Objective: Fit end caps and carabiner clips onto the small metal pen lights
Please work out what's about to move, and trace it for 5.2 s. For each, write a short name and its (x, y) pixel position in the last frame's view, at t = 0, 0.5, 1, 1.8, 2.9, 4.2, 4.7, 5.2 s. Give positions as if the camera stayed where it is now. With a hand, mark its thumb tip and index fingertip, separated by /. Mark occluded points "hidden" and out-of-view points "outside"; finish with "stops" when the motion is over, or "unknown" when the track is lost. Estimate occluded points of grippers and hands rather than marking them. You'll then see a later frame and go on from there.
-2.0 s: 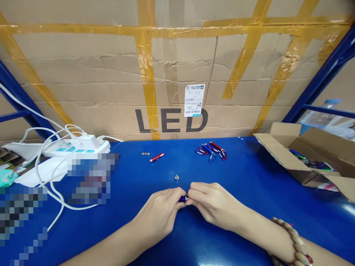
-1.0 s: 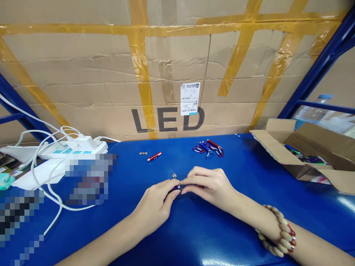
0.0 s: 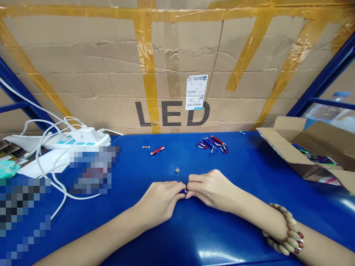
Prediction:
blue metal pen light: (181, 192) (180, 184) (182, 192) (185, 191) (173, 176) (179, 183) (180, 190) (181, 187)
silver end cap: (186, 191) (185, 182) (188, 192) hidden (198, 171) stops
silver end cap: hidden hidden hidden hidden hidden (185, 181) (186, 188) (187, 186)
left hand: (182, 192)/(183, 200) (181, 185)/(189, 186) (184, 195)/(186, 199) (184, 190)/(184, 196) (179, 176)/(179, 173) (185, 185)/(187, 190) (184, 190)/(185, 197) (184, 189)/(187, 191)
right hand: (185, 190)/(193, 196) (184, 184)/(189, 188) (189, 193)/(190, 192) (183, 180)/(195, 209) (201, 185)/(203, 182) (185, 184)/(184, 182) (183, 195)/(189, 190) (182, 193)/(189, 194)

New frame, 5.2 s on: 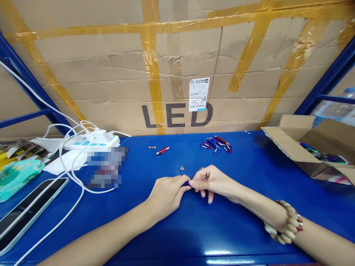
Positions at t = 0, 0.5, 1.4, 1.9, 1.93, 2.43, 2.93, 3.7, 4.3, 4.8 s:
blue metal pen light: (186, 183) (182, 176) (184, 181) (187, 184) (187, 184) (183, 177) (160, 156) stops
silver end cap: (191, 183) (188, 174) (190, 181) (190, 179) (190, 178) (190, 175) (198, 173) (209, 169) stops
left hand: (188, 185)/(191, 187) (184, 176)/(188, 177) (185, 181)/(190, 184) (187, 183)/(193, 185) (187, 183)/(193, 185) (187, 178)/(192, 177) (168, 155)/(166, 152) (168, 158)/(164, 152) (166, 156)/(163, 151) (165, 156)/(162, 151)
right hand: (186, 187)/(193, 189) (187, 177)/(190, 175) (191, 182)/(191, 185) (188, 179)/(197, 196) (187, 179)/(197, 196) (190, 169)/(198, 185) (208, 167)/(220, 176) (301, 146)/(297, 144) (308, 139)/(305, 140) (309, 133)/(307, 133)

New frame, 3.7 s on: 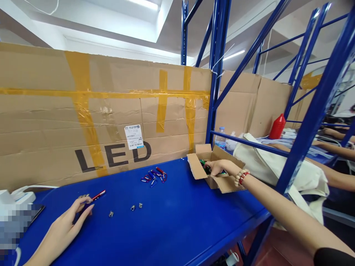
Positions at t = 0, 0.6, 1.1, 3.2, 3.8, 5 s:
blue metal pen light: (82, 207) (81, 208) (81, 208) (79, 209) (86, 225) (99, 223)
silver end cap: hidden hidden hidden hidden (112, 193) (105, 217)
left hand: (93, 207)/(91, 201) (90, 206)/(90, 200) (89, 206)/(90, 200) (86, 205)/(93, 201) (94, 220)/(100, 223) (103, 221)/(111, 218)
right hand: (203, 168)/(203, 166) (207, 162)/(208, 162) (207, 158)/(207, 158) (196, 146)/(196, 145) (106, 191)/(110, 191) (98, 223)/(106, 216)

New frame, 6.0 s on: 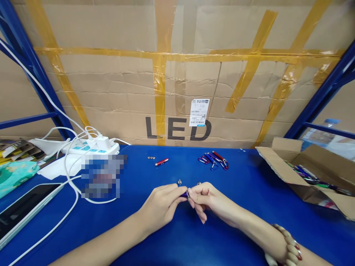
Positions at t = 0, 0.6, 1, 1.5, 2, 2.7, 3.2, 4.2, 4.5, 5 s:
left hand: (183, 196)/(189, 195) (183, 189)/(188, 191) (185, 199)/(184, 206) (184, 196)/(185, 204) (182, 189)/(187, 189) (183, 198)/(185, 203) (184, 198)/(186, 207) (184, 201)/(184, 206) (182, 200)/(179, 210) (184, 193)/(187, 196)
right hand: (185, 193)/(194, 209) (190, 191)/(187, 192) (190, 196)/(192, 203) (183, 191)/(192, 210) (184, 193)/(187, 188) (193, 192)/(193, 200) (185, 194)/(194, 212) (191, 197)/(191, 205) (187, 198)/(191, 215) (188, 188)/(194, 204)

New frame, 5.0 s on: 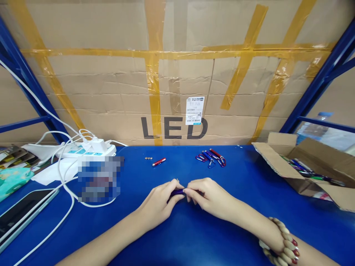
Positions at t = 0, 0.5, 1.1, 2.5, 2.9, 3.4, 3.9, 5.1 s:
blue metal pen light: (177, 192) (163, 181) stops
red metal pen light: (159, 162) (159, 162) (149, 152) (145, 164) (146, 166) (138, 159) (133, 157) (129, 158)
small button battery: (151, 158) (151, 158) hidden (157, 164) (150, 162) hidden hidden hidden
left hand: (181, 192)/(184, 195) (169, 182)/(172, 177) (154, 151)/(153, 149) (153, 162)/(153, 161) (155, 164)/(156, 164) (146, 156)/(146, 154) (140, 153)/(140, 150) (137, 154)/(136, 152)
right hand: (185, 187)/(191, 203) (204, 178)/(215, 189) (188, 161)/(189, 167) (155, 162)/(158, 161) (154, 160)/(153, 162) (149, 157)/(149, 155) (147, 160)/(148, 156) (145, 156)/(144, 153)

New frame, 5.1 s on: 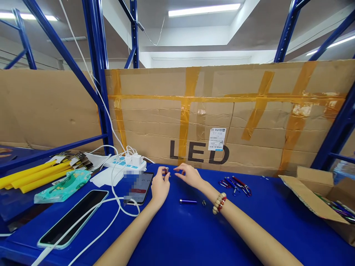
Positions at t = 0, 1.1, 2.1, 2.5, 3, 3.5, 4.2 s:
red metal pen light: (165, 173) (197, 187) (222, 223) (219, 219) (213, 210) (216, 213) (211, 207)
silver end cap: (204, 203) (204, 203) (204, 203) (211, 205) (222, 207) (224, 213) (235, 204)
left hand: (170, 171)/(169, 169) (202, 190)/(208, 187) (231, 227)/(234, 226) (226, 222)/(230, 223) (218, 209)/(226, 211) (219, 212)/(227, 218) (217, 206)/(218, 207)
right hand: (176, 173)/(174, 171) (207, 186)/(203, 178) (219, 207)/(210, 192) (212, 206)/(211, 209) (224, 203)/(225, 206) (226, 208)/(228, 221) (238, 180)/(238, 183)

